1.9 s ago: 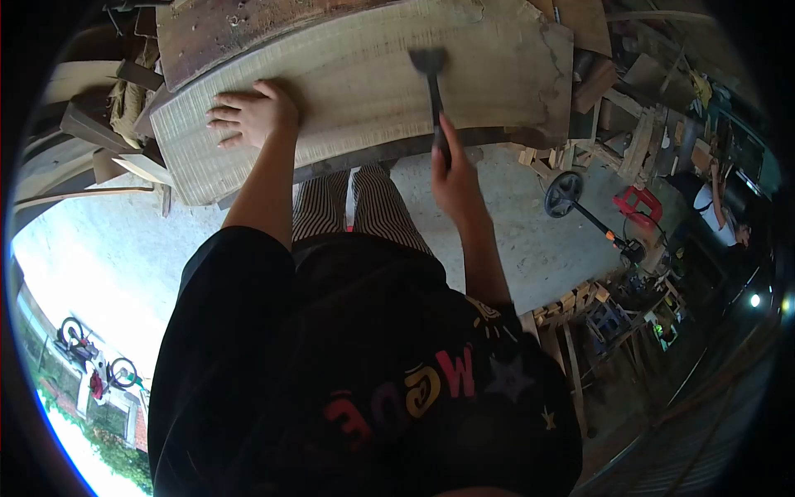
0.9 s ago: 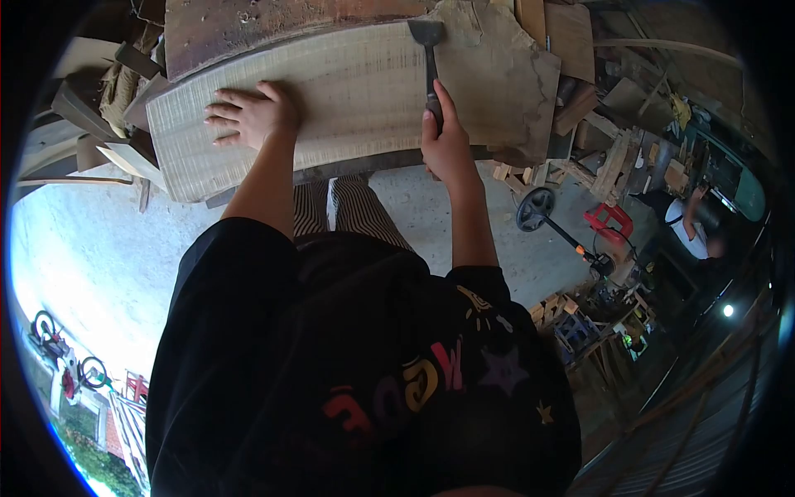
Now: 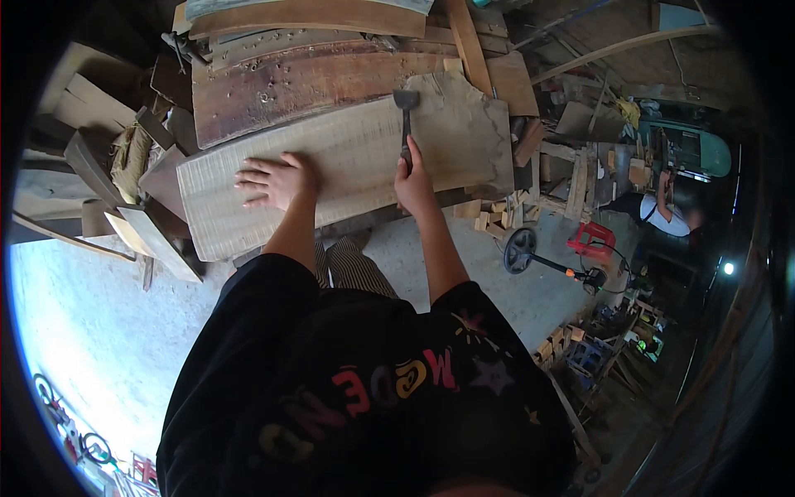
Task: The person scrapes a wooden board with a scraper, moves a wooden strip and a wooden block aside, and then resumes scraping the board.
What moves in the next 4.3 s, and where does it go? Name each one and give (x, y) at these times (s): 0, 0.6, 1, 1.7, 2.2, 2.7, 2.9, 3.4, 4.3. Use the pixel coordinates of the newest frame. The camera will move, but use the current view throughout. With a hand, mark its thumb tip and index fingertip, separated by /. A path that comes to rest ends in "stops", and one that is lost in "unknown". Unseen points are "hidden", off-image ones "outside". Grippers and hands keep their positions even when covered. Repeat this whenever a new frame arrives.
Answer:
dark long-handled scraper: (406, 127) (404, 116) (402, 117) (405, 191) (396, 184) (381, 168) (381, 168) (377, 170) (288, 192)
large pale wooden board: (352, 159) (352, 159) (352, 159) (352, 159) (352, 159) (352, 159) (352, 159) (365, 150) (300, 178)
yellow wooden strip: (452, 65) (452, 65) (452, 65) (452, 65) (452, 65) (452, 65) (452, 65) (452, 65) (456, 125)
right hand: (402, 159)/(411, 135) (390, 151)/(406, 131) (387, 152)/(404, 129) (403, 231)/(409, 207) (398, 231)/(419, 196) (479, 195)/(484, 184) (515, 186)/(518, 182) (496, 183)/(496, 183) (453, 189)/(453, 190)

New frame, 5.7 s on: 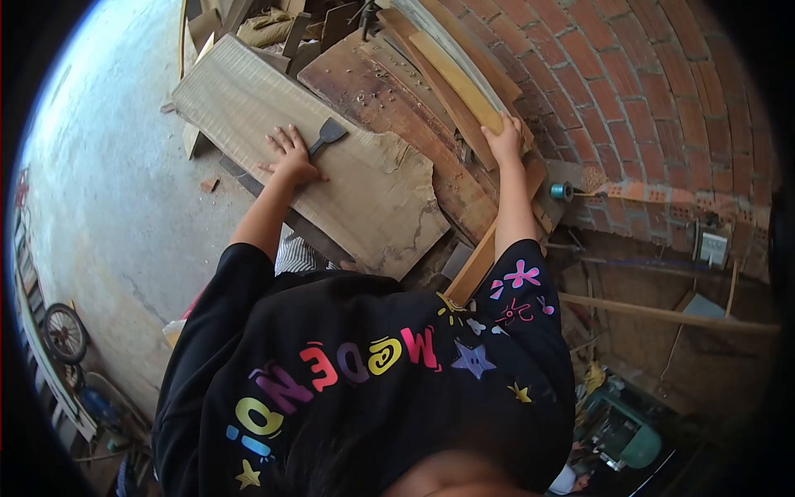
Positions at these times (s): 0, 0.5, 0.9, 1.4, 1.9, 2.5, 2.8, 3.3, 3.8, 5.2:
yellow wooden strip: (457, 82) (453, 76) (447, 72) (451, 73) (454, 66) (466, 81) stops
long orange-brown wooden strip: (478, 258) (478, 258) (478, 258) (478, 258) (478, 258) (499, 235) (501, 238) (542, 141) (462, 15) hidden
right hand: (479, 128)/(501, 110) (471, 115)/(494, 93) (455, 126)/(484, 98) (462, 126)/(485, 96) (464, 113)/(489, 86) (485, 242)/(511, 250) (487, 238)/(494, 238) (525, 168)/(549, 154) (485, 63)/(498, 39) (491, 175)/(499, 168)

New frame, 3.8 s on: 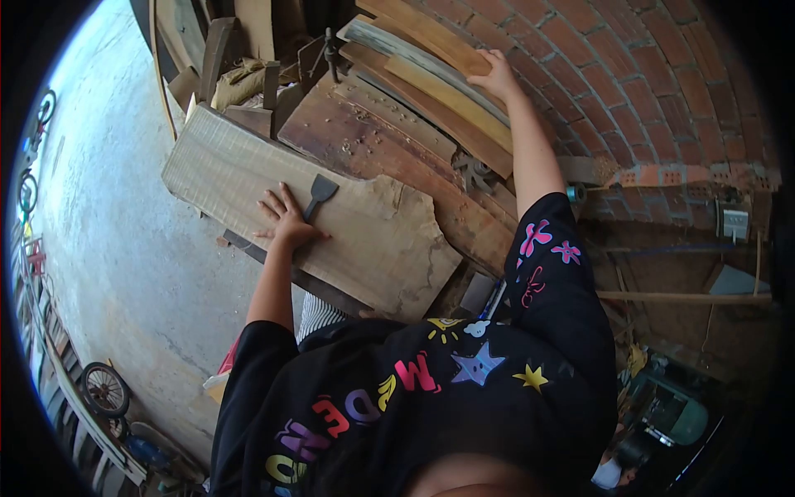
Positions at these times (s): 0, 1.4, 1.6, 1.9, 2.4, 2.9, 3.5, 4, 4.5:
long orange-brown wooden strip: (429, 34) hidden (449, 58) stops
square wooden panel: (537, 283) (537, 283) (537, 283) (533, 281) (552, 257) (493, 99) (495, 111) stops
small reddish wooden block: (534, 344) (534, 344) (534, 344) (534, 344) (534, 344) (534, 344) (534, 344) (551, 331) (567, 186)
right hand: (466, 80)/(474, 49) (494, 203)/(501, 194) (541, 299)/(551, 300) (540, 298)/(547, 303) (575, 283)/(569, 281) (525, 122)/(520, 127) (545, 295)/(556, 297) (530, 315)/(549, 321) (545, 187)/(552, 163)

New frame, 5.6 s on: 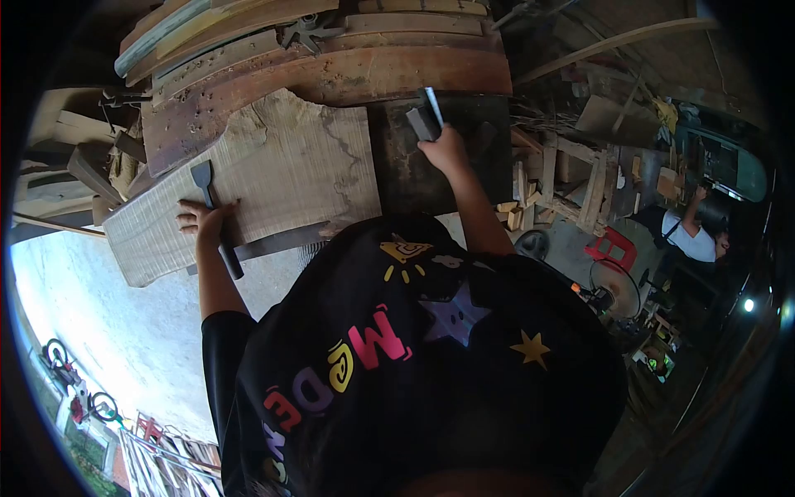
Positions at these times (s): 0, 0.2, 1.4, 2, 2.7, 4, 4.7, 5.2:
dark long-handled scraper: (215, 215) (215, 215) (215, 215) (215, 215) (213, 212) (364, 195) (356, 192) (365, 184)
large pale wooden board: (251, 186) (251, 186) (251, 186) (251, 186) (247, 186) (357, 181) stops
metal ruler, pen and sandpaper bunch: (430, 121) (480, 112) outside outside outside hidden hidden hidden
right hand: (417, 142)/(436, 134) (463, 128)/(477, 127) (386, 6)/outside outside (365, 140)/(370, 147) (510, 155)/(506, 152) (495, 165)/(494, 171) (454, 178)/(457, 165)

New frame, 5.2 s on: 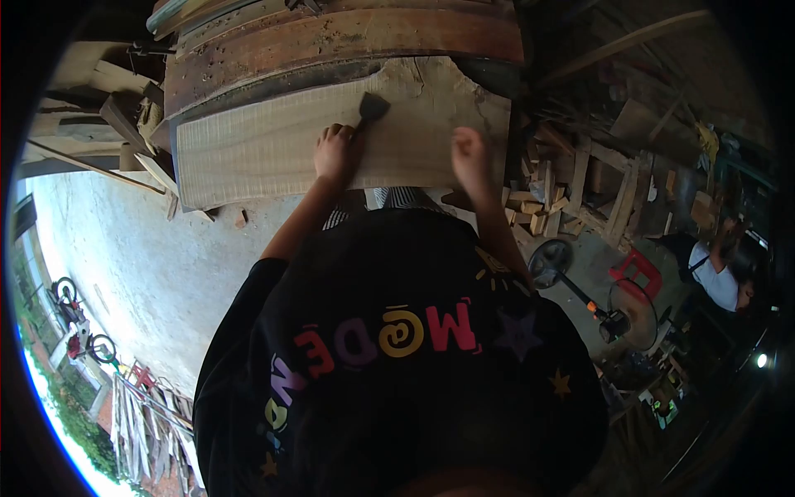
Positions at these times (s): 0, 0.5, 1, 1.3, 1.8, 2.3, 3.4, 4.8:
dark long-handled scraper: (353, 137) (415, 149) (428, 217) (437, 181) (441, 149) (445, 132) (442, 111) (437, 149)
left hand: (365, 138)/(353, 129) (411, 137)/(416, 135) (343, 92)/(328, 71) unknown
right hand: (450, 141)/(456, 129) (403, 190)/(427, 155) (420, 252)/(438, 225) (430, 219)/(441, 192) (431, 193)/(443, 167) (439, 166)/(450, 141) (436, 145)/(447, 121) (431, 188)/(440, 163)

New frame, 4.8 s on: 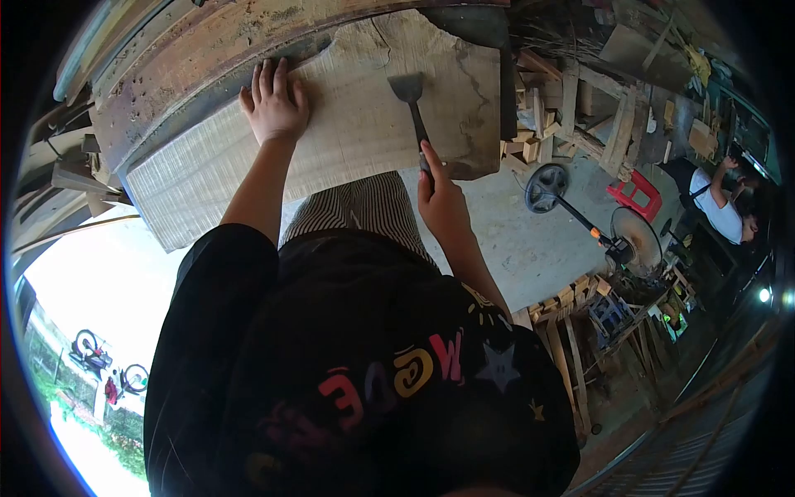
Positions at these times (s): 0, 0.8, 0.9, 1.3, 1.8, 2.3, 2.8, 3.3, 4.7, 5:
dark long-handled scraper: (419, 124) (407, 105) (405, 92) (405, 98) (400, 100) (399, 119) (397, 107) (398, 115) (414, 80) (422, 92)
right hand: (420, 174)/(427, 143) (408, 145)/(416, 113) (408, 138)/(415, 106) (408, 145)/(414, 114) (400, 149)/(406, 119) (399, 169)/(407, 137) (396, 158)/(405, 124) (395, 162)/(405, 128) (413, 118)/(421, 85) (422, 132)/(429, 100)

